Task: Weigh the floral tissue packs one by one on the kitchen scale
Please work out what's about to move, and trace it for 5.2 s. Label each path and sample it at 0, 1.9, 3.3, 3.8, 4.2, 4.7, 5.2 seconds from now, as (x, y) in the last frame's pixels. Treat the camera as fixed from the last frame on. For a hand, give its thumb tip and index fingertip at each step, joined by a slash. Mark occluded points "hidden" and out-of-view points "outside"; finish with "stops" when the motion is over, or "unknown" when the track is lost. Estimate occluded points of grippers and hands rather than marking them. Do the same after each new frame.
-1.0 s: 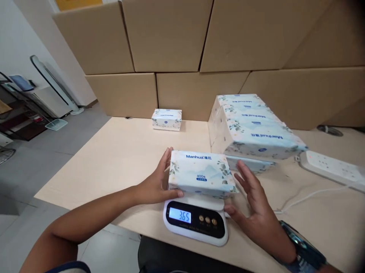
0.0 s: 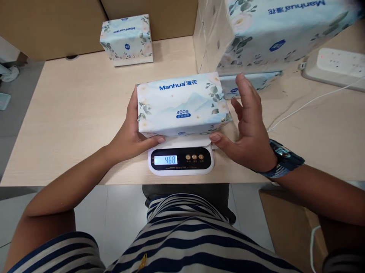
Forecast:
floral tissue pack: (182, 107) outside outside stops
floral tissue pack: (282, 32) (282, 32) (282, 32) (282, 32) hidden (182, 98) (184, 100)
left hand: (161, 148)/(138, 87) (78, 10)/outside outside outside/(194, 11) unknown
right hand: (209, 140)/(239, 78) (120, 14)/outside outside outside unknown

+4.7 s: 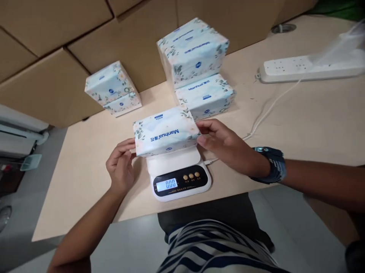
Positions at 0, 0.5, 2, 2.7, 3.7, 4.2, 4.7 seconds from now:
floral tissue pack: (167, 131) (174, 130) (166, 135) (165, 135) (127, 125) (120, 122) (124, 122)
left hand: (130, 150)/(133, 148) (132, 144)/(133, 143) (127, 146)/(127, 137) (138, 161)/(124, 132) (124, 142)/(111, 132) (114, 141)/(106, 133) (115, 142)/(110, 135)
right hand: (196, 135)/(190, 127) (205, 128)/(194, 123) (193, 132)/(186, 127) (193, 144)/(184, 128) (136, 130)/(128, 113) (125, 129)/(132, 120) (128, 126)/(134, 113)

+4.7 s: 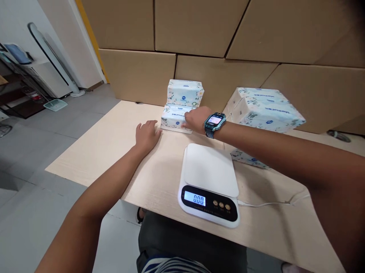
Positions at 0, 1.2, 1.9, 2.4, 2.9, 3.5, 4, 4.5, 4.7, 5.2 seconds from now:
floral tissue pack: (250, 159) (256, 140) (213, 145) (212, 149) (213, 151) (218, 150) stops
left hand: (158, 129)/(157, 121) (272, 123)/(253, 121) (204, 152)/(206, 134) (207, 162)/(210, 147) (206, 161)/(201, 141) (187, 138)/(200, 134) (183, 125)/(201, 134) (182, 126)/(203, 139) (187, 125)/(204, 139) (185, 123)/(202, 139)
right hand: (178, 124)/(186, 117) (303, 150)/(311, 134) (253, 178)/(266, 148) (258, 183)/(258, 153) (256, 181)/(259, 154) (262, 174)/(271, 147) (265, 177)/(258, 149) (273, 177)/(255, 152) (271, 177)/(255, 151) (273, 176)/(250, 153)

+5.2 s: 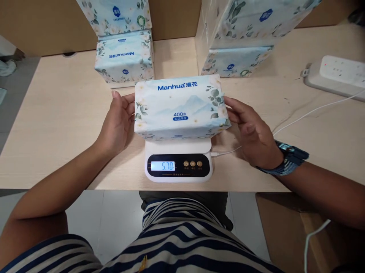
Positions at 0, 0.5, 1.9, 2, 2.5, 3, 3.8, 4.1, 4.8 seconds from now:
floral tissue pack: (181, 107) (182, 107) (173, 111) (172, 111) (174, 112) (177, 111) (92, 27) (107, 40) (115, 35)
right hand: (243, 126)/(218, 97) (235, 133)/(225, 97) (196, 141)/(211, 148) (196, 142)/(210, 150) (194, 143)/(209, 153) (193, 144)/(210, 156) (142, 85)/(160, 88) (139, 64)/(157, 70) (143, 34)/(165, 56)

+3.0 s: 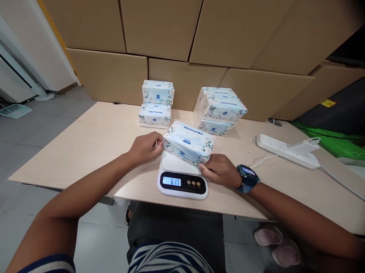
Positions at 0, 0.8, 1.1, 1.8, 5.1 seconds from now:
floral tissue pack: (188, 143) (155, 101) (154, 105) (158, 104) (160, 100)
left hand: (159, 144)/(159, 144) (130, 114)/(134, 112) (137, 119)/(139, 107) (142, 122)/(142, 112) (125, 79)/(140, 92)
right hand: (198, 164)/(209, 176) (170, 126)/(178, 130) (168, 117)/(176, 121) (174, 106)/(181, 116) (189, 91)/(179, 96)

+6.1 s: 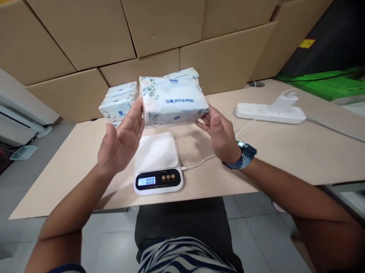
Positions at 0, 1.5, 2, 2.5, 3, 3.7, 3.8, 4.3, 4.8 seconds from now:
floral tissue pack: (173, 101) (160, 146) (160, 146) (161, 145) (157, 144) stops
left hand: (107, 121)/(147, 103) (128, 148)/(136, 153) (128, 151)/(138, 145) (121, 148)/(134, 143) (120, 163)/(129, 137) (136, 185)/(126, 134) (136, 184)/(126, 134) (141, 183)/(127, 135) (141, 182)/(129, 136)
right hand: (214, 119)/(194, 103) (183, 151)/(178, 152) (186, 153)/(176, 148) (187, 150)/(179, 146) (196, 164)/(188, 128) (188, 180)/(184, 129) (186, 179)/(183, 127) (183, 181)/(176, 129) (181, 179)/(176, 129)

